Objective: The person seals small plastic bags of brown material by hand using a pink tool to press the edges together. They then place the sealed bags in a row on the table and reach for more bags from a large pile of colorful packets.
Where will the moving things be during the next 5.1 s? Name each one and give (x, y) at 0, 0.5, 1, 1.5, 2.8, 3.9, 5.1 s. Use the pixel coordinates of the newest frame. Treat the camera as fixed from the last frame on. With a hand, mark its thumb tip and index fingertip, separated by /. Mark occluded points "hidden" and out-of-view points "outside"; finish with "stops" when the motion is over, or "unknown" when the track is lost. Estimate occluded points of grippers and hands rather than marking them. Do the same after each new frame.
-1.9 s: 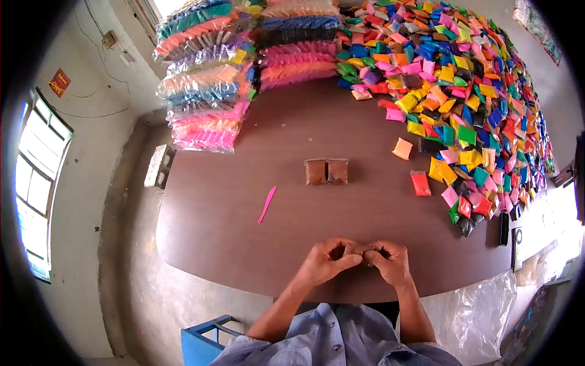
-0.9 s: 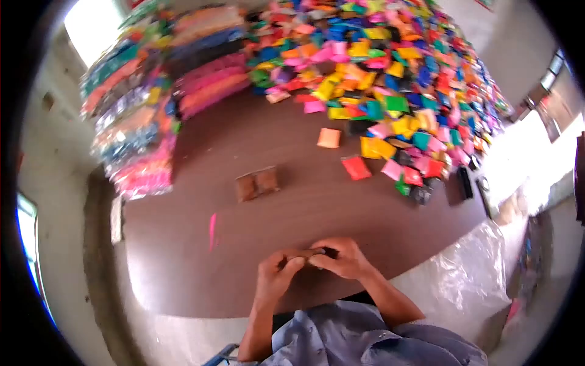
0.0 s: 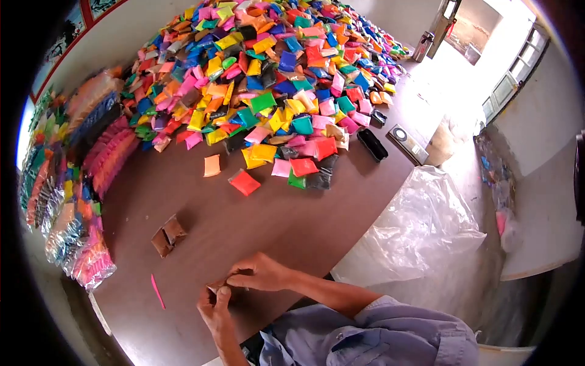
small brown packet: (222, 285) (225, 283) (232, 284) (231, 288) (217, 246) stops
left hand: (224, 287)/(223, 283) (224, 289)/(222, 282) (224, 290)/(227, 290) (225, 291)/(225, 287) (214, 249)/(213, 246) stops
right hand: (234, 281)/(229, 277) (233, 281)/(229, 278) (236, 274)/(235, 276) (235, 285)/(234, 284) (223, 249)/(220, 243) (224, 251)/(220, 244) (221, 254)/(219, 247)

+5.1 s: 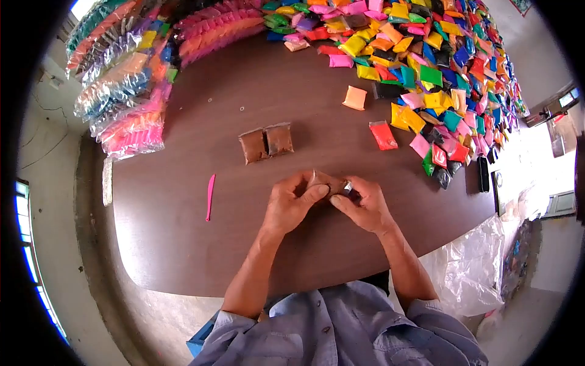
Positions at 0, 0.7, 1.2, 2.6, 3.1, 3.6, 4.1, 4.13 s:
small brown packet: (329, 184) (331, 194) (325, 206) (300, 205) (307, 216) stops
left hand: (325, 186)/(320, 181) (324, 192)/(324, 188) (314, 202)/(315, 198) (302, 229)/(297, 215) (220, 210)/(207, 202) (209, 202)/(208, 202) (204, 197)/(204, 197) (208, 199)/(207, 197)
right hand: (334, 197)/(333, 187) (337, 198)/(334, 193) (337, 202)/(333, 196) (337, 199)/(334, 191) (315, 236)/(310, 221) stops

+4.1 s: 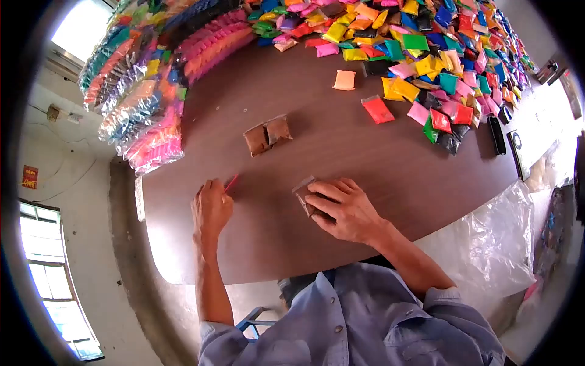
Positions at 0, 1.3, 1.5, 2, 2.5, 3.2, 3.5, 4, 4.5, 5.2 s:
pink plastic tool: (228, 186) (304, 186) (294, 179) (283, 189) (284, 190) (304, 178) (306, 203) (301, 201) (301, 201) (296, 204)
left hand: (222, 192)/(222, 191) (297, 183)/(291, 186) (291, 181)/(285, 184) (279, 191)/(274, 195) (280, 191)/(275, 196) (300, 179)/(294, 181) (300, 205)/(295, 207) (294, 206)/(288, 211) (293, 208)/(289, 213) (288, 209)/(285, 215)

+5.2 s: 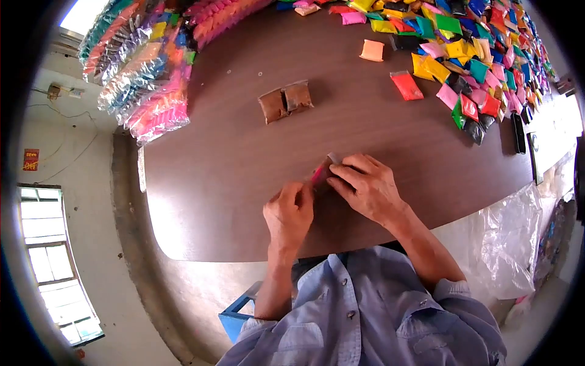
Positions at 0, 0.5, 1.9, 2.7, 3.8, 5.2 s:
small brown packet: (325, 172) (324, 173) (307, 171) (311, 171) (315, 170) (355, 108)
pink plastic tool: (314, 178) (315, 182) (283, 176) (307, 175) (288, 165) (232, 145)
left hand: (305, 184)/(301, 190) (307, 191)/(304, 196) (278, 181)/(276, 185) (299, 181)/(294, 188) (285, 167)/(278, 175) (229, 149)/(227, 158)
right hand: (333, 179)/(336, 170) (331, 179)/(339, 172) (319, 192)/(319, 175) (317, 193)/(317, 174) (323, 188)/(316, 176) (347, 125)/(343, 113)

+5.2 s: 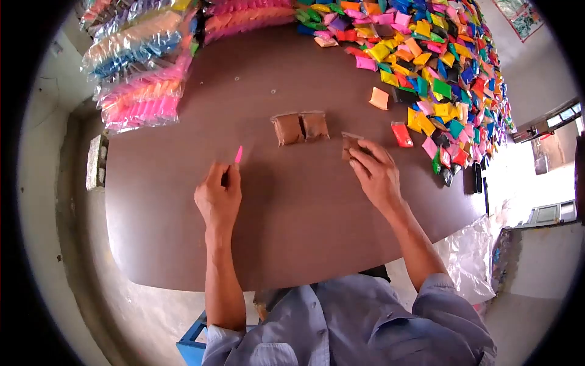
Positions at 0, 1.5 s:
small brown packet: (353, 146) (321, 135)
right hand: (355, 162)/(355, 151) (459, 90)/(462, 86)

